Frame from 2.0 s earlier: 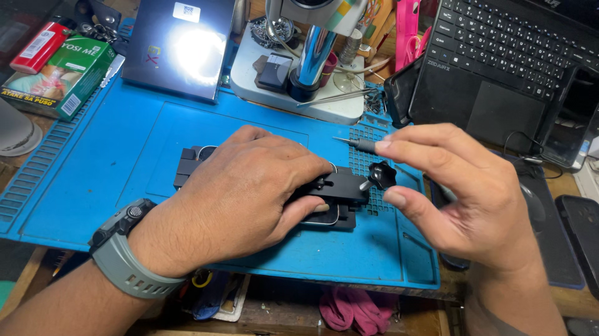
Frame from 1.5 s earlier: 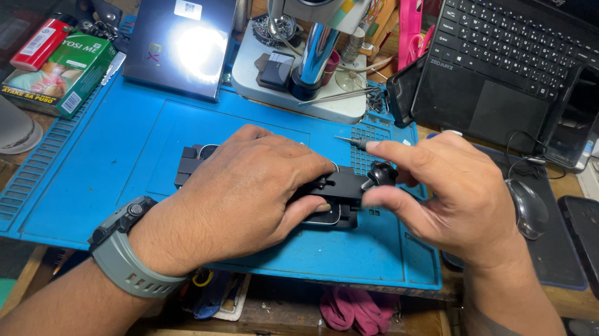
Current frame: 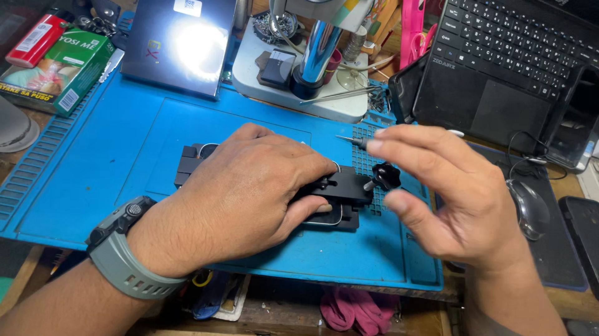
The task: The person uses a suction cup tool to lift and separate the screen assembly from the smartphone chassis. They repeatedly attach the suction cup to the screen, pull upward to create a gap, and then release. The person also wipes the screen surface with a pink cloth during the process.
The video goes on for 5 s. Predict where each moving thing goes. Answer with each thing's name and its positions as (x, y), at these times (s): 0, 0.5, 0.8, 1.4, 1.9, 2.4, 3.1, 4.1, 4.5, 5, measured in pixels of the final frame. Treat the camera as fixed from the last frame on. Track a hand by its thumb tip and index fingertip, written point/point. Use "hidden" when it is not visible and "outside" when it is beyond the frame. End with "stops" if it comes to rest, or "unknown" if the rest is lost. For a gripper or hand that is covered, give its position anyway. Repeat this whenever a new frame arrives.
black suction cup screen opener: (325, 186) (322, 185) (311, 182) (312, 182) (310, 181) (310, 181) (310, 181) (330, 181) (324, 183) (323, 184)
left hand: (324, 212)/(331, 175) (320, 230)/(327, 150) (292, 238)/(306, 130) (285, 228)/(299, 133) (287, 228)/(299, 134) (287, 228)/(297, 137) (285, 228)/(294, 141) (328, 200)/(327, 155) (324, 214)/(330, 151) (324, 215)/(335, 143)
right hand: (364, 204)/(383, 146) (360, 209)/(375, 146) (362, 200)/(378, 148) (366, 190)/(368, 154) (378, 192)/(370, 159) (372, 195)/(370, 160) (367, 195)/(374, 156) (388, 201)/(370, 167) (377, 193)/(380, 152) (368, 204)/(375, 154)

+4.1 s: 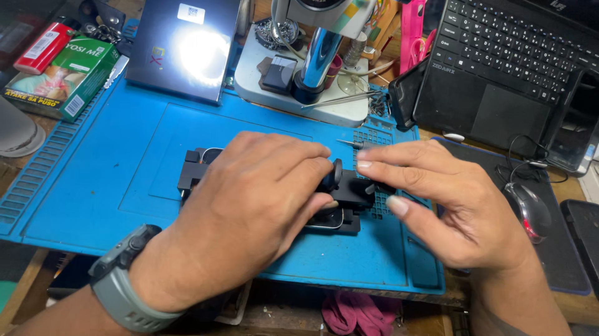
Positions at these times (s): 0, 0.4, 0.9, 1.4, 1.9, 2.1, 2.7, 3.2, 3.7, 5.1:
left hand: (331, 206)/(329, 161) (327, 219)/(332, 156) (326, 220)/(337, 148) (329, 211)/(337, 152) (332, 222)/(343, 138) (329, 221)/(344, 141) (326, 222)/(338, 146) (331, 223)/(342, 149) (330, 210)/(346, 135) (326, 208)/(348, 151)
right hand: (390, 206)/(372, 172) (379, 197)/(383, 157) (371, 209)/(377, 158) (375, 207)/(381, 162) (373, 199)/(374, 167) (383, 196)/(376, 172) (382, 197)/(374, 173) (378, 195)/(370, 170) (378, 203)/(375, 174) (379, 193)/(384, 176)

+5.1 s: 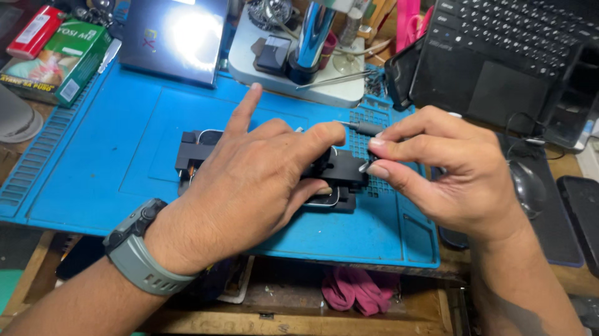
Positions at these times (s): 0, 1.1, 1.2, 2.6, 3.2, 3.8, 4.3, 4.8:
black suction cup screen opener: (323, 168) (317, 173) (323, 174) (247, 158) (248, 157) (243, 158) stops
left hand: (323, 188)/(342, 130) (297, 223)/(300, 164) (317, 217)/(329, 153) (327, 217)/(341, 180) (327, 228)/(349, 178) (322, 231)/(349, 179) (320, 228)/(348, 181) (317, 231)/(348, 179)
right hand: (375, 172)/(380, 155) (371, 174)/(376, 159) (372, 174)/(375, 158) (361, 174)/(372, 142) (362, 171)/(390, 148) (372, 178)/(385, 145) (364, 173)/(382, 147) (355, 172)/(390, 148)

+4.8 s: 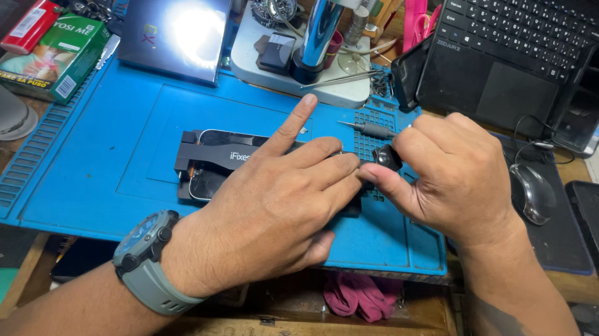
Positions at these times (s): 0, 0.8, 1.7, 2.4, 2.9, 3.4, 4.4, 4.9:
left hand: (322, 232)/(356, 179) (320, 233)/(349, 189) (323, 229)/(358, 179) (320, 232)/(356, 181) (323, 231)/(356, 182) (321, 232)/(356, 184) (324, 232)/(360, 180) (325, 225)/(360, 177)
right hand: (362, 172)/(399, 148) (360, 175)/(393, 136) (378, 182)/(382, 140) (369, 184)/(377, 144) (362, 174)/(381, 139) (370, 182)/(380, 146) (387, 182)/(385, 147) (387, 183)/(384, 131)

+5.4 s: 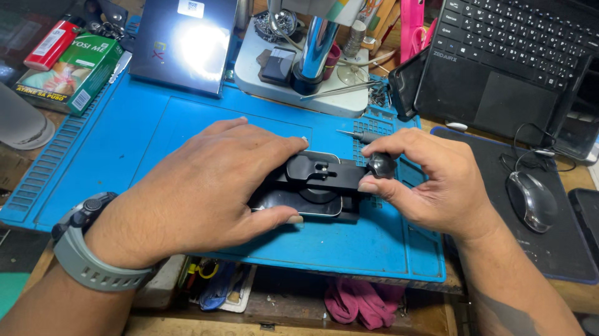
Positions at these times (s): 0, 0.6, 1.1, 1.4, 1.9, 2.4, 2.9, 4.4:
black suction cup screen opener: (307, 173) (303, 130) (297, 122) (258, 88) (47, 48) (35, 59) (41, 65) (60, 43)
left hand: (292, 224)/(302, 143) (284, 167)/(280, 121) (281, 158)/(279, 119) (236, 124)/(249, 89) outside/(113, 58) outside/(95, 66) outside/(87, 67) (6, 91)/(120, 73)
right hand: (362, 186)/(371, 154) (393, 156)/(414, 96) (337, 157)/(340, 150) (350, 163)/(356, 133) (340, 181)/(352, 140) (88, 147)/outside (44, 22)/(51, 44) (223, 177)/(227, 95)

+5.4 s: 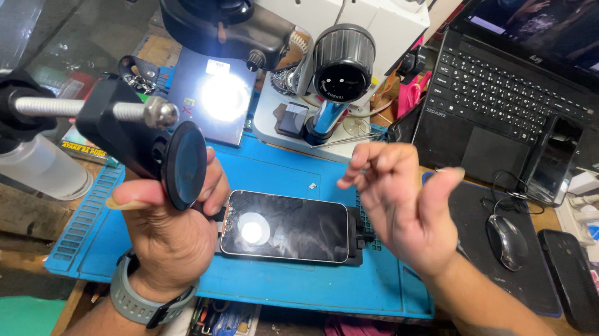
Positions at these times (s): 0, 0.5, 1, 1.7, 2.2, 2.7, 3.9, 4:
black suction cup screen opener: (164, 157) (173, 161) (305, 192) (335, 228) (337, 228) (336, 232) stops
left hand: (130, 199)/(197, 154) (151, 205)/(197, 156) (301, 226)/(292, 189) (331, 246)/(328, 212) (342, 259)/(351, 194) (339, 261)/(358, 175) (334, 265)/(349, 188) (333, 264)/(348, 188)
right hand: (444, 187)/(375, 190) (251, 318)/(244, 283) outside (384, 246)/(389, 212) (396, 250)/(388, 213) (368, 246)/(374, 200) (385, 253)/(371, 223) (385, 253)/(370, 222)

